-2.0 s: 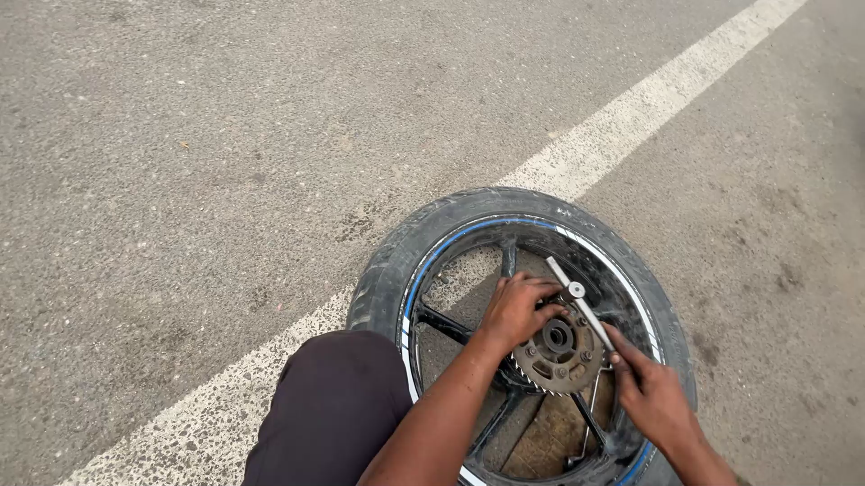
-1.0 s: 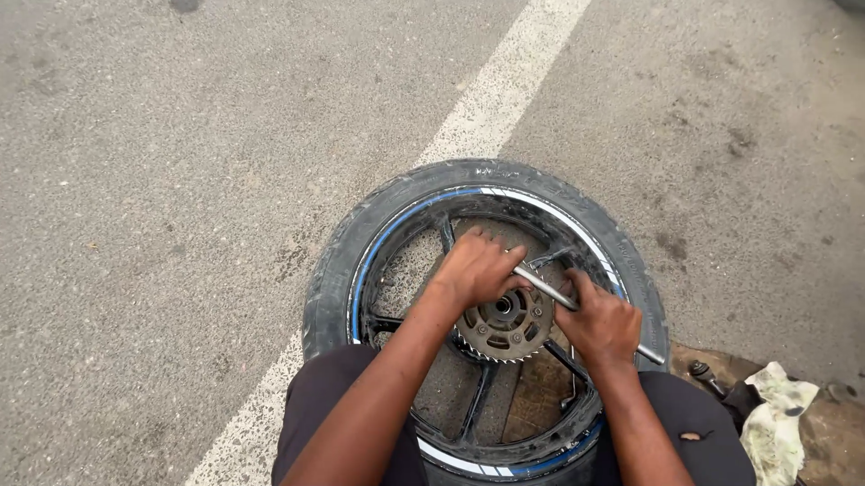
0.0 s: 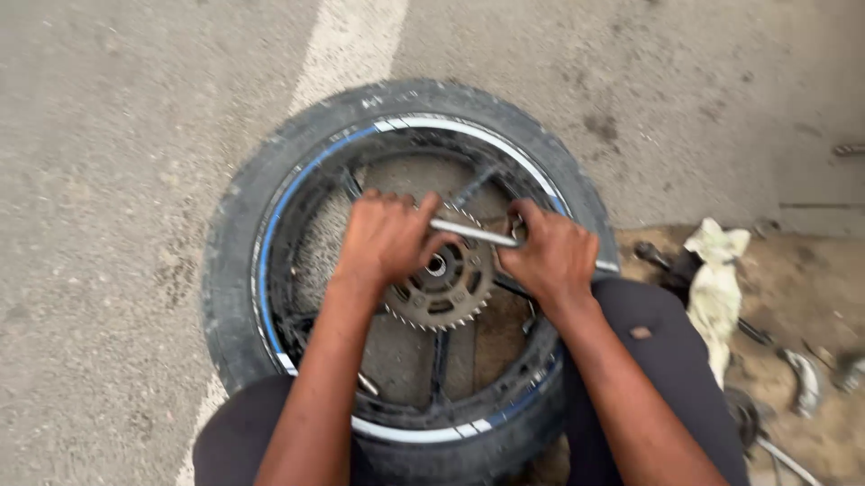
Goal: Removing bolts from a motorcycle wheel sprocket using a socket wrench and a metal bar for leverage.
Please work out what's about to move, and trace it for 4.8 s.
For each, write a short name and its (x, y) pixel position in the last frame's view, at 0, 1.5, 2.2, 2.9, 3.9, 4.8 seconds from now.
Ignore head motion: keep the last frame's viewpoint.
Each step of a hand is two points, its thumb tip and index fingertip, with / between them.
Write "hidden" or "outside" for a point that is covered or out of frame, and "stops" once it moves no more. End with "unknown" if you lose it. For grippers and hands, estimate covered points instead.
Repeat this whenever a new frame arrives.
socket wrench with long sliding steel bar handle: (497, 240) (498, 256) (457, 213) (487, 240) (515, 255) (501, 255)
left hand: (457, 236)/(426, 210) (454, 256)/(419, 230) (428, 219)/(397, 194) (462, 238)/(428, 199) (432, 242)/(442, 208) (421, 245)/(437, 206)
right hand: (508, 234)/(516, 212) (517, 226)/(528, 246) (661, 474)/(684, 440) (680, 425)/(651, 415) (612, 239)/(590, 252) (595, 251)/(561, 232)

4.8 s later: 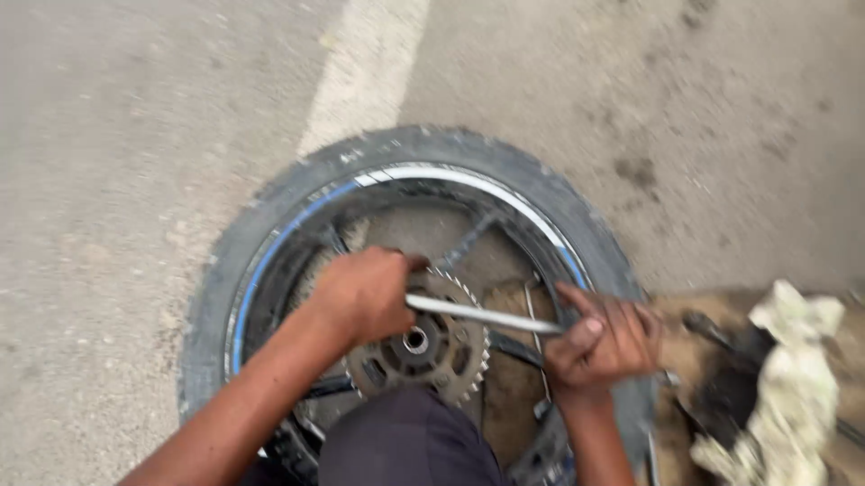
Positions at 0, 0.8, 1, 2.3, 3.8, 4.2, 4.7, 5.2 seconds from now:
socket wrench with long sliding steel bar handle: (493, 319) (501, 306) (496, 273) (400, 201) (342, 320) (417, 358) (484, 234) (364, 205)
left hand: (405, 312)/(426, 266) (397, 312)/(410, 273) (402, 307)/(412, 270) (464, 270)/(424, 238) (331, 385)/(256, 365) (446, 447)/(409, 432) (491, 474)/(467, 423) (201, 429)/(200, 411)
right hand: (598, 312)/(562, 287) (696, 379)/(701, 320) (610, 221)/(574, 190) (144, 201)/(151, 177) (465, 271)/(429, 255) (455, 286)/(401, 263) (467, 263)/(413, 241) (434, 281)/(456, 260)

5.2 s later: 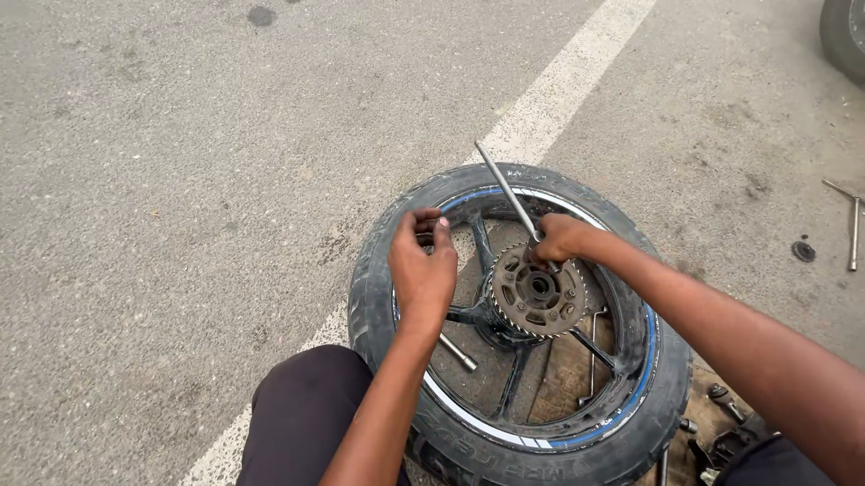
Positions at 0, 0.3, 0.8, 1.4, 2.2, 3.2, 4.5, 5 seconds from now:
socket wrench with long sliding steel bar handle: (508, 193) (580, 318) (554, 213) (579, 214) (575, 333) (550, 198) (497, 191) (545, 167)
left hand: (443, 222)/(440, 217) (421, 211)/(409, 196) (437, 219)/(431, 212) (404, 212)/(393, 195) (421, 216)/(414, 199) (436, 209)/(434, 196) (483, 201)/(468, 202) (500, 176)/(516, 189)
right hand: (530, 260)/(545, 258) (569, 232)/(518, 218) (528, 229)/(545, 259) (592, 181)/(552, 156) (561, 249)/(514, 250) (545, 237)/(547, 240) (532, 234)/(540, 225) (559, 215)/(561, 223)

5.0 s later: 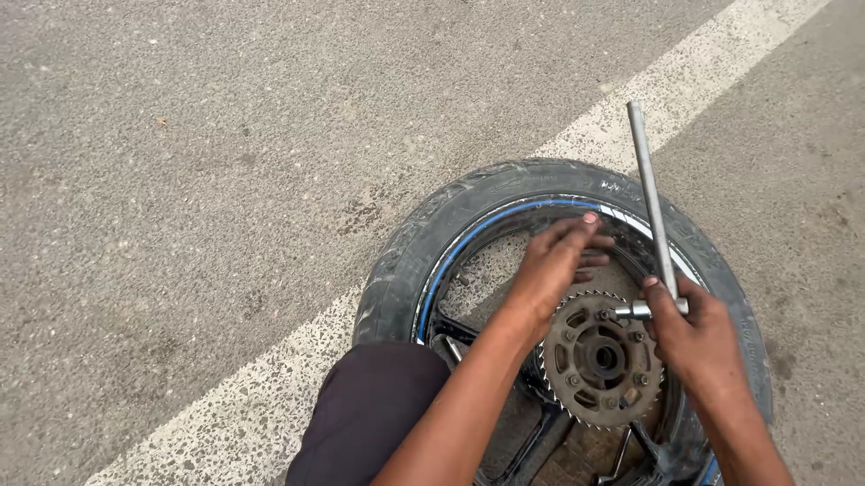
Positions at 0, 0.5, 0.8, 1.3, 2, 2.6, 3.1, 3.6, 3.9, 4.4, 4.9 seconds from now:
socket wrench with long sliding steel bar handle: (655, 213) (552, 249) (542, 254) (515, 270) (514, 287) (527, 295) (523, 291) (523, 295) (538, 289) (686, 422) (681, 376)
left hand: (596, 219)/(607, 235) (556, 201)/(556, 215) (546, 214)/(547, 221) (464, 203)/(460, 199) (524, 314)/(484, 279) (522, 302)/(466, 278) (520, 306)/(468, 274) (499, 298)/(471, 264) (518, 289)/(498, 257) outside/(616, 453) (586, 313)/(608, 260)
right hand: (651, 285)/(647, 290) (584, 327)/(596, 322) (580, 330)/(596, 326) (582, 324)/(594, 314) (588, 315)/(599, 322) (589, 309)/(591, 322) (581, 326)/(584, 323) (582, 358)/(591, 330) (597, 351)/(602, 318) (690, 385)/(674, 365) (669, 353)/(649, 370)

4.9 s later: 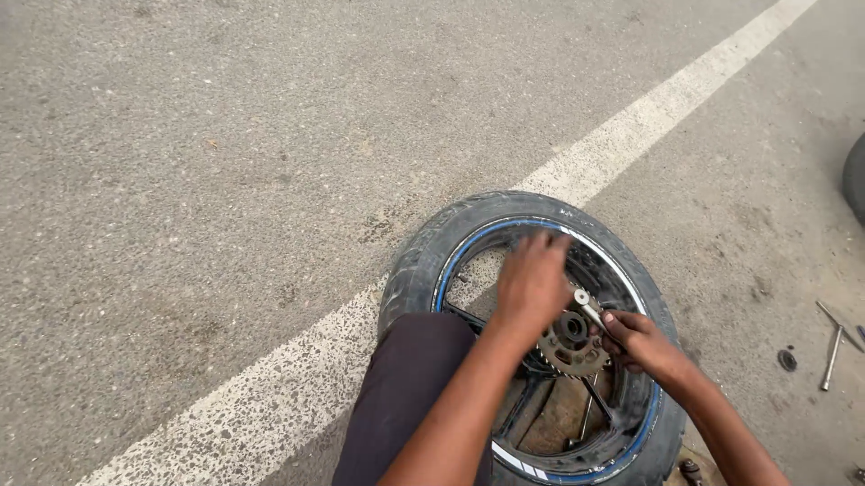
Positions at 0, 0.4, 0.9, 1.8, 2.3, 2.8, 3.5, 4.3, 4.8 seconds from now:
socket wrench with long sliding steel bar handle: (615, 335) (602, 327) (607, 343) (609, 344) (609, 352) (622, 342) (586, 289) (528, 300) (597, 399)
left hand: (550, 273)/(563, 237) (552, 305)/(558, 292) (546, 323)/(544, 315) (548, 327)/(568, 307) (557, 331)/(574, 296) (558, 328)/(581, 287) (571, 310)/(569, 266) (552, 385)/(547, 370) outside/(588, 473)
right hand: (606, 317)/(593, 335) (581, 308)/(582, 333) (567, 321)/(567, 315) (711, 418)/(682, 396) (728, 462)/(703, 434) unknown

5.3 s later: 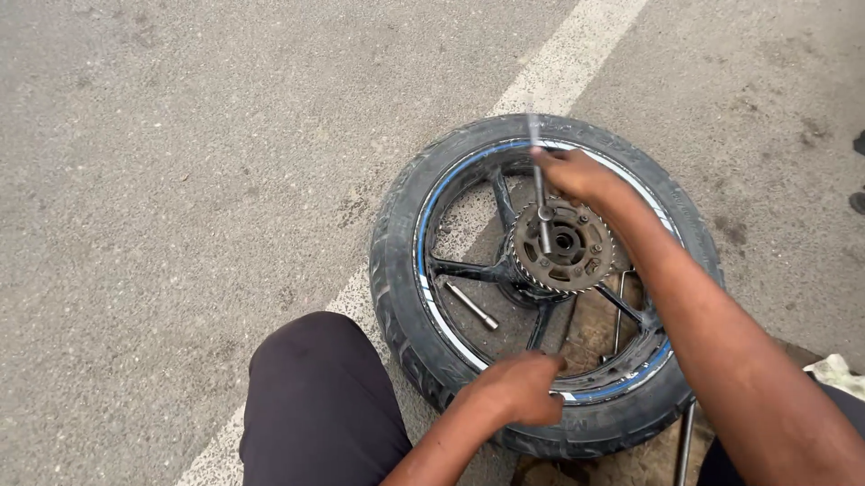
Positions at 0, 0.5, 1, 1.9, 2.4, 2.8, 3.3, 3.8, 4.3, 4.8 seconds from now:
socket wrench with long sliding steel bar handle: (539, 182) (590, 206) (460, 215) (476, 174) (500, 140) (560, 175) (565, 181) (587, 191) (559, 201) (576, 205)
left hand: (552, 406)/(555, 369) (558, 444)/(566, 413) (582, 460)/(603, 435) (586, 413)/(595, 381) (578, 344)/(579, 330) (521, 266)/(520, 260) (515, 244)/(516, 240) (548, 249)/(533, 248) (554, 251)/(540, 253) (557, 263)/(544, 258)
right hand: (532, 154)/(537, 181) (539, 231)/(592, 247) (543, 209)/(510, 204) (510, 230)/(509, 214) (541, 198)/(546, 182) (582, 229)/(597, 229) (558, 250)/(581, 249) (552, 248)/(579, 248) (534, 260)/(554, 258) (520, 281)/(542, 271)

